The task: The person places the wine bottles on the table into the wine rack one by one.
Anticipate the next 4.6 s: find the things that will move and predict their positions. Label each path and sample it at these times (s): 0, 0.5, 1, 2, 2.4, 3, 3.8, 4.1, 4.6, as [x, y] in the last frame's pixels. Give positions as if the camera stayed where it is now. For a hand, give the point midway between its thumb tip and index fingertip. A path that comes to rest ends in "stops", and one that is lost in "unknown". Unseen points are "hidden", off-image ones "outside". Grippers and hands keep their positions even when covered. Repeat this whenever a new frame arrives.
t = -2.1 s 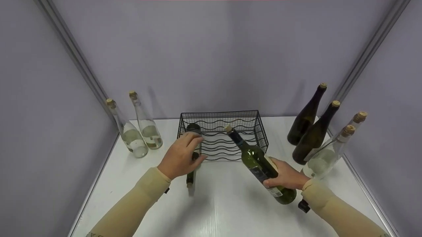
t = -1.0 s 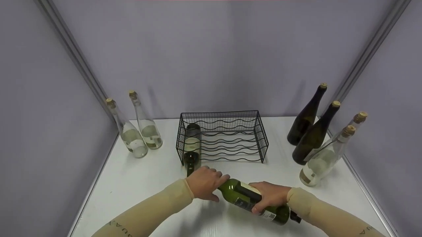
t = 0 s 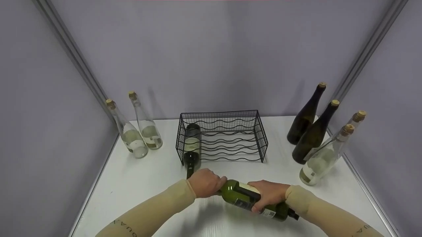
green wine bottle with cream label: [243, 196] [241, 189] [236, 184] [228, 175] [225, 169] [217, 160] [211, 153] [211, 151] [212, 149]
left hand: [219, 190] [216, 189] [213, 193] [216, 194] [215, 189] [213, 182] [212, 175] [215, 172] [217, 168]
right hand: [248, 202] [248, 193] [256, 158] [265, 136] stops

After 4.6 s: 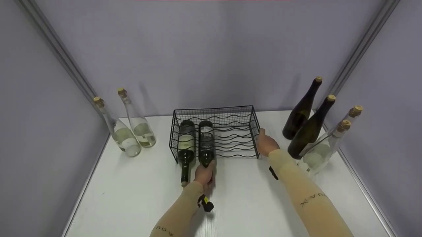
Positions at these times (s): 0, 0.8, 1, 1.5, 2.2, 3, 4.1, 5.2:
left hand: [212, 166] [213, 165] [210, 166] [208, 173] stops

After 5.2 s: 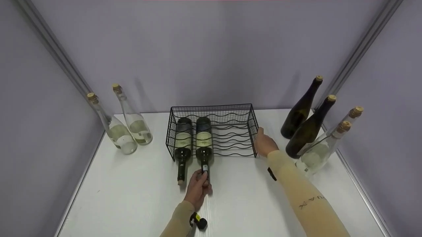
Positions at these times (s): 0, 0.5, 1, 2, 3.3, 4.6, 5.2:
clear glass bottle with cork: [318, 155] [318, 155] [318, 155] [318, 155] [316, 156] [306, 154] [287, 150]
left hand: [204, 171] [205, 175] [198, 177] [163, 136] [169, 138] stops
right hand: [257, 133] [257, 133] [258, 134] [298, 122] [338, 122] [304, 140] [282, 143]

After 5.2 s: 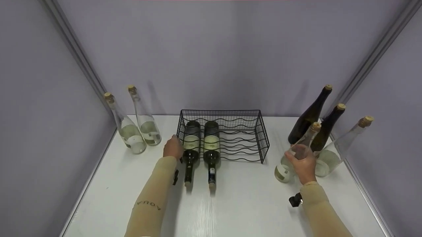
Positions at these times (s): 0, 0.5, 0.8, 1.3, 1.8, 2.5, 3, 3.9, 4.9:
clear glass bottle with cork: [294, 157] [290, 156] [290, 156] [289, 156] [289, 155] [289, 153] [281, 148] [286, 143] [280, 141]
left hand: [178, 140] [179, 141] [179, 141] [177, 139] [178, 140] [180, 137] [178, 135] [176, 130] [181, 129]
right hand: [290, 150] [286, 151] [284, 153] [283, 158] [278, 167] [280, 165] [283, 164] [288, 159] [286, 157]

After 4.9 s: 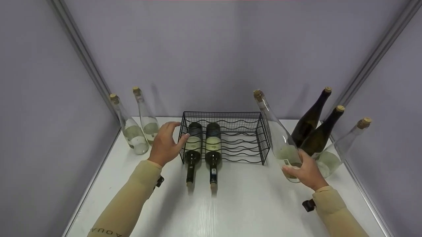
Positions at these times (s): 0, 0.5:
clear glass bottle with cork: [280, 142] [266, 146]
right hand: [287, 158] [278, 162]

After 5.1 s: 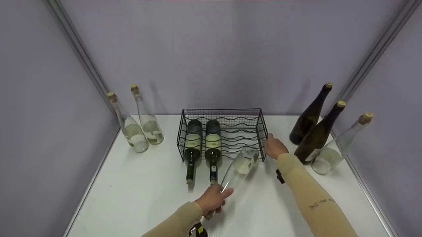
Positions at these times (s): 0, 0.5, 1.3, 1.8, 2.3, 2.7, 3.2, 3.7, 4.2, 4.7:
clear glass bottle with cork: [236, 174] [235, 164] [231, 152] [232, 147] stops
left hand: [228, 193] [234, 185] [236, 169] [236, 165] [235, 163] [236, 174] stops

